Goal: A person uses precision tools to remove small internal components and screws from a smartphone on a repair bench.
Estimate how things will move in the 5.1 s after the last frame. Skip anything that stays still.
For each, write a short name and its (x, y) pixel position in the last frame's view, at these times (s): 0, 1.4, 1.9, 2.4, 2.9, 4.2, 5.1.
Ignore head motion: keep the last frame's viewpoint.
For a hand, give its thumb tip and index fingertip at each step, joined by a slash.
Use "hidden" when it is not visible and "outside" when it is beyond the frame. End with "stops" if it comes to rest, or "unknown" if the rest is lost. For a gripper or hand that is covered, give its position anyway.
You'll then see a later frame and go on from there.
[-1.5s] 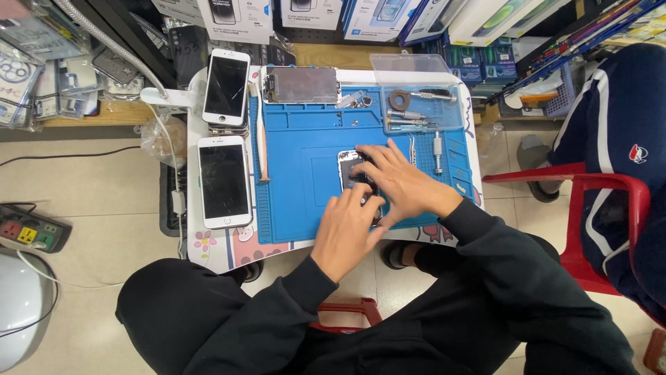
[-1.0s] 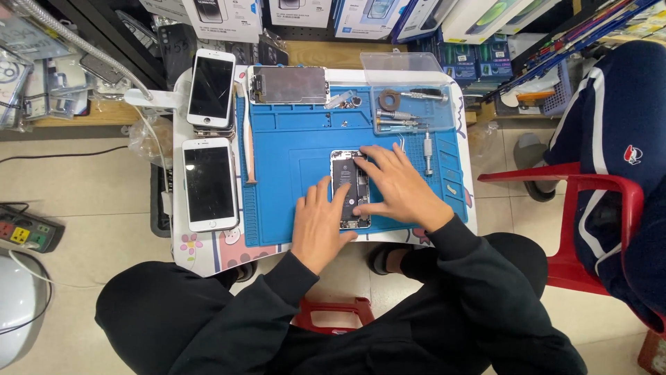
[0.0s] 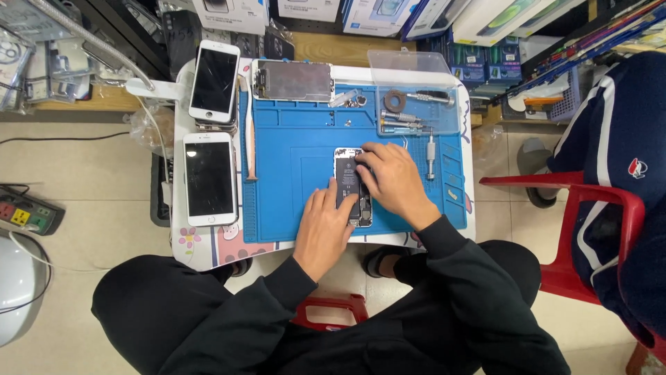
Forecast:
black phone battery: (348, 184) (349, 187) (344, 182) (324, 194) (264, 163) (321, 170) (435, 68)
left hand: (348, 228)/(354, 196) (350, 229)/(350, 178) (358, 204)/(330, 159) (337, 206)/(320, 171) (274, 172)/(248, 135) (304, 152)/(296, 135) (360, 245)/(354, 198)
right hand: (360, 167)/(359, 160) (364, 177)/(363, 168) (362, 171)/(365, 165) (342, 193)/(342, 190) (346, 189)/(344, 188) (330, 203)/(346, 158) (440, 90)/(456, 66)

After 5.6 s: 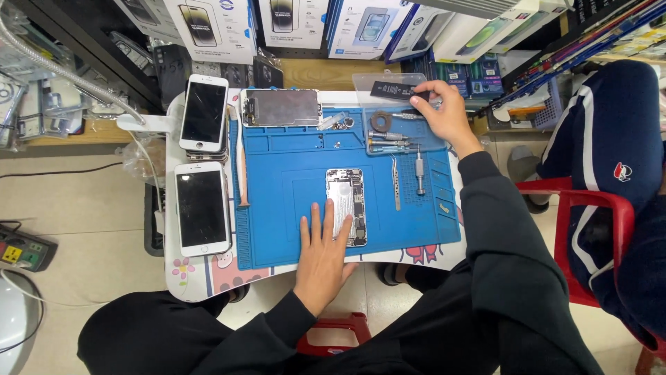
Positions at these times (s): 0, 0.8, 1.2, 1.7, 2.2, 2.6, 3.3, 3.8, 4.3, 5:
opened smartphone chassis: (347, 207) (347, 207) (347, 207) (347, 207) (347, 207) (347, 207) (347, 207) (344, 205) (330, 210) (326, 211)
silver precision screwdriver: (420, 171) (420, 171) (420, 171) (420, 171) (420, 171) (420, 171) (420, 171) (420, 171) (417, 156) (427, 158)
metal tweezers: (396, 184) (396, 184) (396, 184) (396, 184) (396, 184) (396, 184) (396, 184) (392, 177) (395, 170) (386, 171)
left hand: (355, 265)/(350, 218) (351, 265)/(352, 218) (349, 264)/(352, 218) (348, 265)/(351, 218) (348, 265)/(351, 218) (350, 263)/(352, 214) (348, 244)/(349, 231) (346, 247)/(337, 236) (338, 253)/(323, 241) (339, 252)/(323, 236)
right hand: (412, 100)/(417, 90) (405, 96)/(401, 99) (391, 96)/(396, 98) (372, 105)/(379, 91) (402, 107)/(402, 103) (403, 105)/(403, 100) (397, 179)/(400, 176) (393, 183)/(399, 183) (396, 172)/(400, 175) (415, 156)/(424, 158)

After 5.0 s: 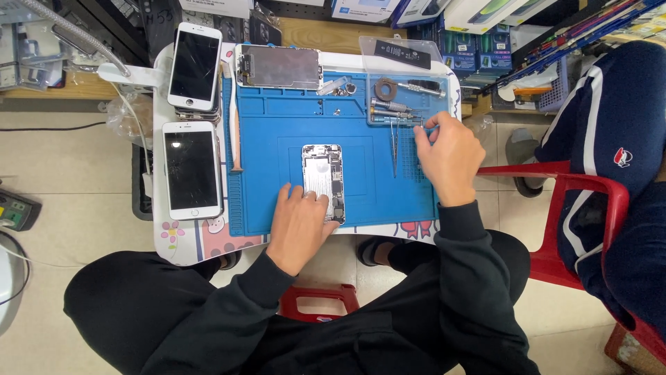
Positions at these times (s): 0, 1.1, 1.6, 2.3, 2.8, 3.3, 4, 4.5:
silver precision screwdriver: (432, 133) (417, 122) (362, 131) (356, 135) (348, 140) (350, 137) (342, 136) (339, 136)
left hand: (335, 226)/(319, 209) (331, 187)/(331, 164) (333, 188)/(329, 154) (339, 198)/(330, 156) stops
right hand: (420, 131)/(429, 134) (411, 121)/(409, 117) (354, 136)/(356, 132) (350, 142)/(350, 135) (338, 145)/(343, 138) (344, 135)/(353, 136) (347, 134)/(345, 134) (348, 131)/(338, 126)

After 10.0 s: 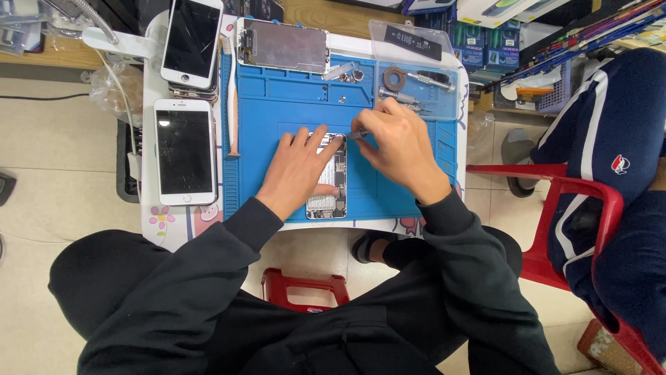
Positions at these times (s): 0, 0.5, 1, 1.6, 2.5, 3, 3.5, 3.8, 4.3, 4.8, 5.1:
silver precision screwdriver: (357, 134) (358, 132) (357, 132) (358, 132) (421, 101) (423, 90) (415, 94) (425, 96) stops
metal tweezers: hidden hidden hidden hidden (400, 141) (400, 141) (400, 141) (399, 144) (396, 143) (377, 141) (374, 142)
right hand: (363, 139)/(360, 132) (357, 135)/(357, 128) (360, 139)/(354, 128) (361, 136)/(358, 129) (420, 107)/(428, 106) (423, 97)/(419, 85) (423, 101)/(412, 100) (413, 132)/(397, 129) (375, 141)/(374, 134) (356, 140)/(354, 139) (356, 140)/(353, 140)

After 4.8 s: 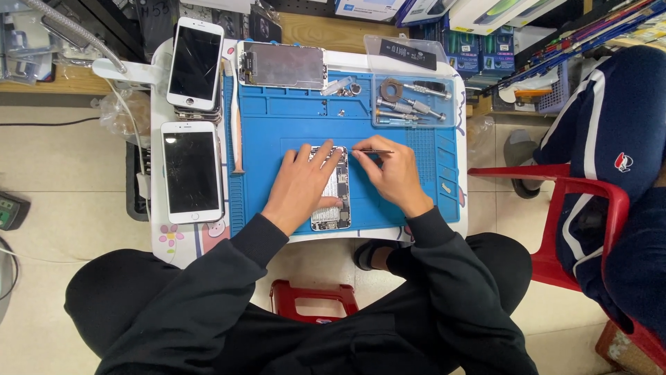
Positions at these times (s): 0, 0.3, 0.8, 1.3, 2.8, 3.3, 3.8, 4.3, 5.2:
metal tweezers: (377, 152) (374, 153) (372, 152) (376, 149) (381, 146) (380, 149) (371, 163) (381, 147) (395, 149)
left hand: (340, 205)/(338, 154) (340, 206)/(338, 154) (340, 206)/(338, 153) (340, 206)/(338, 154) (341, 206)/(338, 153) (340, 205)/(338, 153) (341, 204)/(338, 153) (341, 204)/(337, 153) (344, 163)/(347, 159)

